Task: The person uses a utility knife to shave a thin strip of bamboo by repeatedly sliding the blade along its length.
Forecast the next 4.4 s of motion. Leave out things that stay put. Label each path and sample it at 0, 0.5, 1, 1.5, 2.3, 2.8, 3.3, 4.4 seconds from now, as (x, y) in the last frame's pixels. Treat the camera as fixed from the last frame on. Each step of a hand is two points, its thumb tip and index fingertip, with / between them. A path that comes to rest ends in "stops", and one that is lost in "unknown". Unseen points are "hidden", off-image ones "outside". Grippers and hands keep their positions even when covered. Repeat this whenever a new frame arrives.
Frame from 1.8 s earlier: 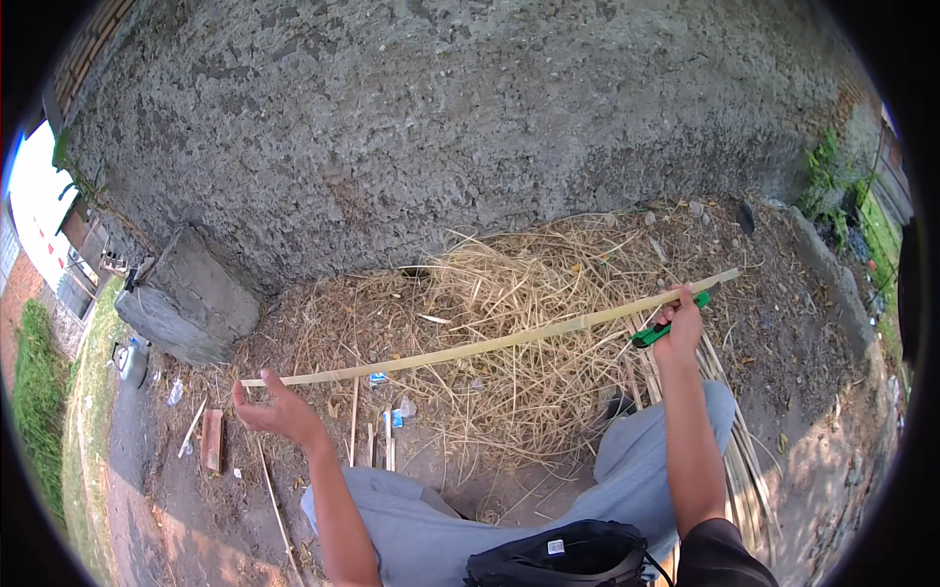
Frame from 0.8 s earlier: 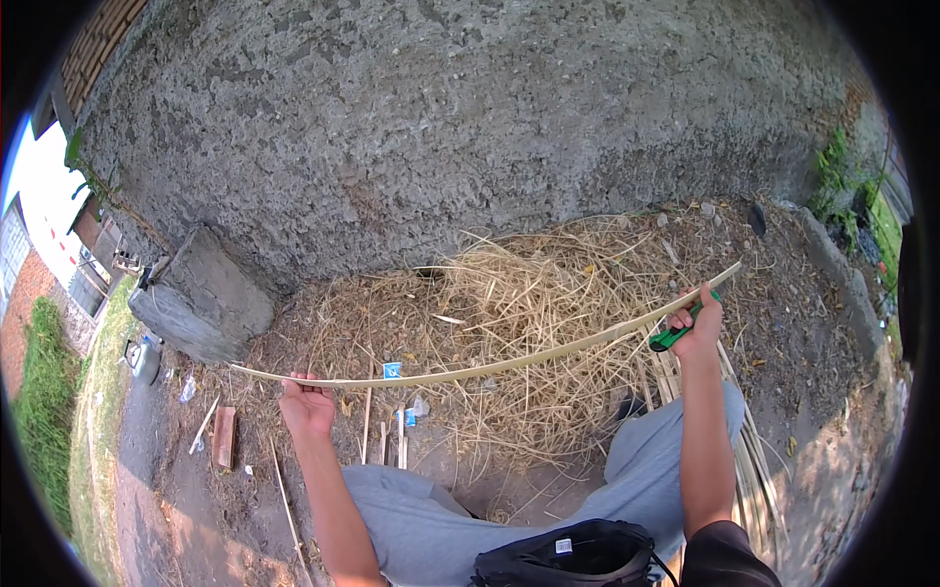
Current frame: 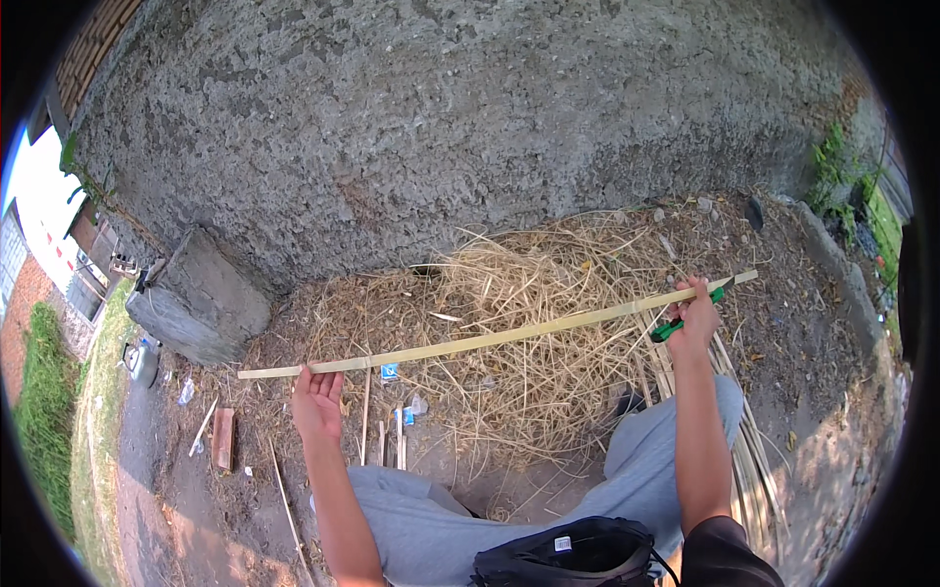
long thin bamboo strip: (502, 338) (494, 318) (453, 342) (255, 176) (487, 403) (498, 426) (505, 438) (487, 462)
green utility knife: (687, 316) (690, 318) (637, 338) (581, 371) (554, 399) (546, 402) (561, 378) (605, 343)
left hand: (296, 370)/(311, 364) (383, 373)/(326, 343) (445, 332)/(457, 311) (268, 199)/(288, 191) (479, 405)/(489, 420) (495, 413)/(504, 428) (505, 427)/(510, 445) (484, 464)/(489, 482)
right hand: (703, 279)/(689, 278) (711, 290)/(700, 288) (657, 308)/(645, 307) (558, 348)/(554, 365) (536, 400)/(537, 392) (533, 404)/(535, 401) (549, 377)/(551, 374) (595, 344)/(601, 345)

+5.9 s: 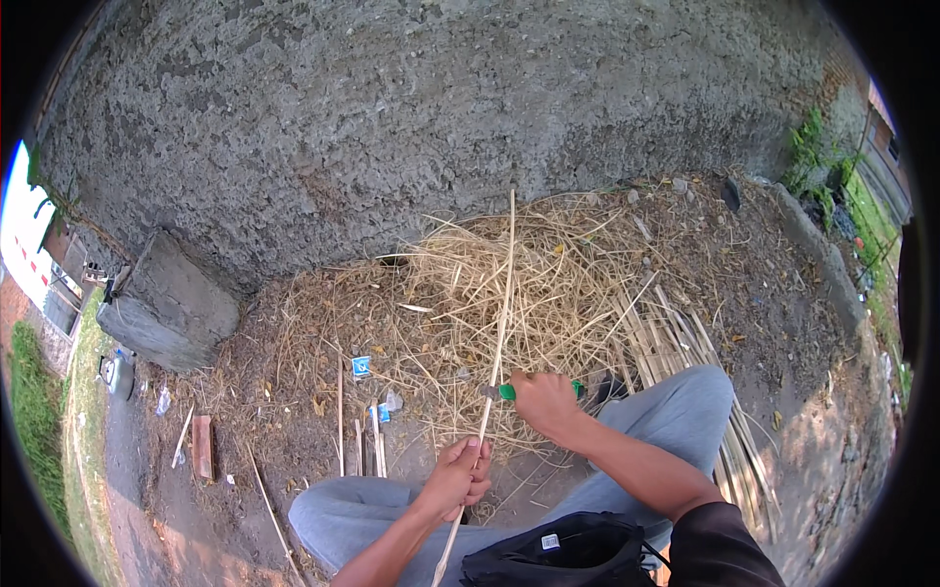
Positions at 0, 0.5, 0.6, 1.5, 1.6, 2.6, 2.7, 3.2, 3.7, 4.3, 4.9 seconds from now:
long thin bamboo strip: (482, 437) (500, 501) (479, 484) (468, 455) (470, 455) (457, 484) (460, 488) (413, 491) (432, 493) (390, 563) (307, 473)
green utility knife: (535, 390) (604, 334) (590, 326) (533, 388) (534, 388) (530, 388) (537, 375) (546, 369) (531, 376) (575, 342) (568, 333)
left hand: (478, 440)/(487, 456) (498, 501)/(500, 518) (473, 491)/(477, 508) (472, 463)/(465, 468) (474, 464)/(465, 471) (461, 497)/(448, 507) (461, 503)/(450, 507) (407, 516)/(402, 514) (430, 519)/(419, 517) outside/(369, 586) (297, 487)/(310, 494)
right hand: (521, 387)/(524, 388) (589, 328)/(590, 331) (583, 329)/(586, 331) (523, 392)/(520, 385) (524, 392)/(522, 386) (516, 392)/(516, 391) (527, 376)/(528, 377) (534, 371)/(530, 363) (519, 377)/(520, 377) (565, 339)/(565, 339) (537, 306)/(533, 323)

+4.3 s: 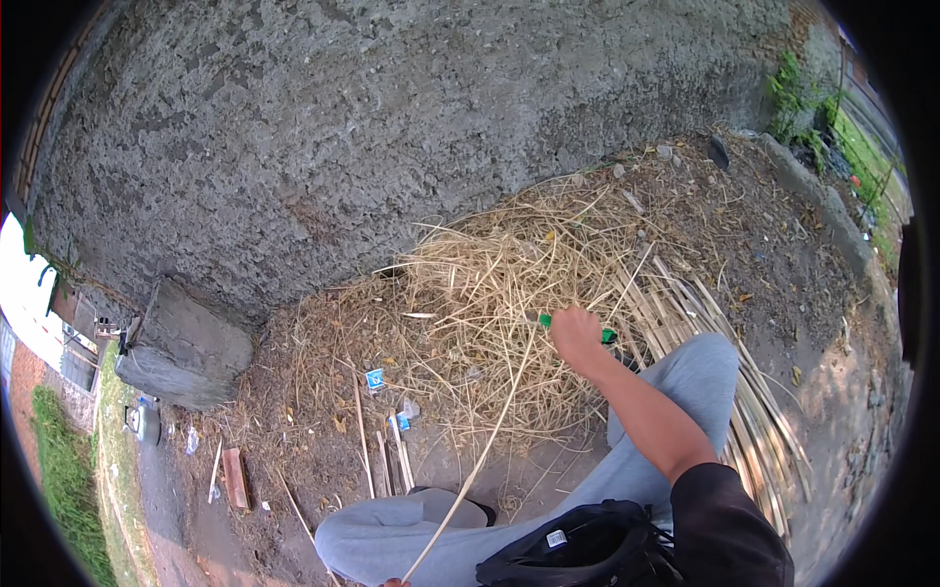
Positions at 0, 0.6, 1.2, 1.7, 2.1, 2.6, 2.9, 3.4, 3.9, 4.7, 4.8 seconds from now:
long thin bamboo strip: (416, 565) (329, 488) (386, 291) (383, 301) (407, 300) (409, 312) (410, 328) (410, 333) (425, 330) (460, 326) (460, 325)
green utility knife: (574, 327) (559, 321) (580, 248) (570, 267) (605, 249) (622, 251) (631, 253) (637, 254) (519, 347) (546, 327) (546, 327)
left hand: outside (321, 502)/(333, 507) (337, 317)/(334, 320) (342, 336)/(333, 326) (376, 329)/(354, 328) (394, 327)/(365, 319) (407, 335)/(382, 332) (414, 333)/(391, 329) (437, 335)/(412, 333) (432, 348)/(417, 337) (430, 346)/(418, 340)
right hand: (564, 326)/(564, 326) (523, 300)/(523, 316) (591, 189)/(566, 197) (564, 219)/(546, 229) (606, 197)/(597, 209) (628, 195)/(618, 207) (636, 197)/(626, 208) (645, 197)/(627, 208) (493, 313)/(494, 310) (530, 290)/(533, 304) (531, 287)/(534, 302)

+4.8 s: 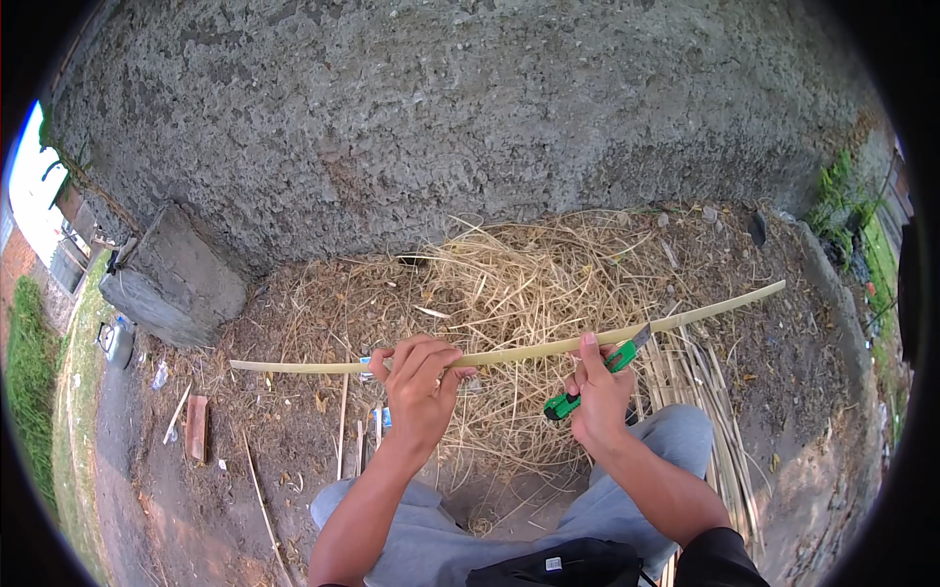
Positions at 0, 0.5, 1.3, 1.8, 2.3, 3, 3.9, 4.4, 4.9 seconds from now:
long thin bamboo strip: (507, 355) (577, 353) (496, 388) (499, 397) (496, 394) (505, 386) (507, 377) (499, 388) (525, 392)
green utility knife: (593, 379) (636, 330) (549, 423) (544, 426) (542, 427) (564, 402) (548, 440) (549, 434) (577, 409)
left hand: (467, 368)/(458, 360) (441, 439)/(433, 418) (475, 432)/(484, 453) (476, 439)/(490, 461) (471, 449)/(479, 473) (463, 484)/(463, 506) (467, 465)/(482, 486) (464, 480)/(469, 501) (455, 520)/(463, 533)
right hand: (591, 334)/(587, 349) (652, 291)/(635, 284) (528, 427)/(531, 401) (523, 426)/(519, 409) (511, 439)/(515, 427) (526, 412)/(529, 400) (514, 456)/(527, 448) (510, 450)/(522, 439) (552, 407)/(562, 399)

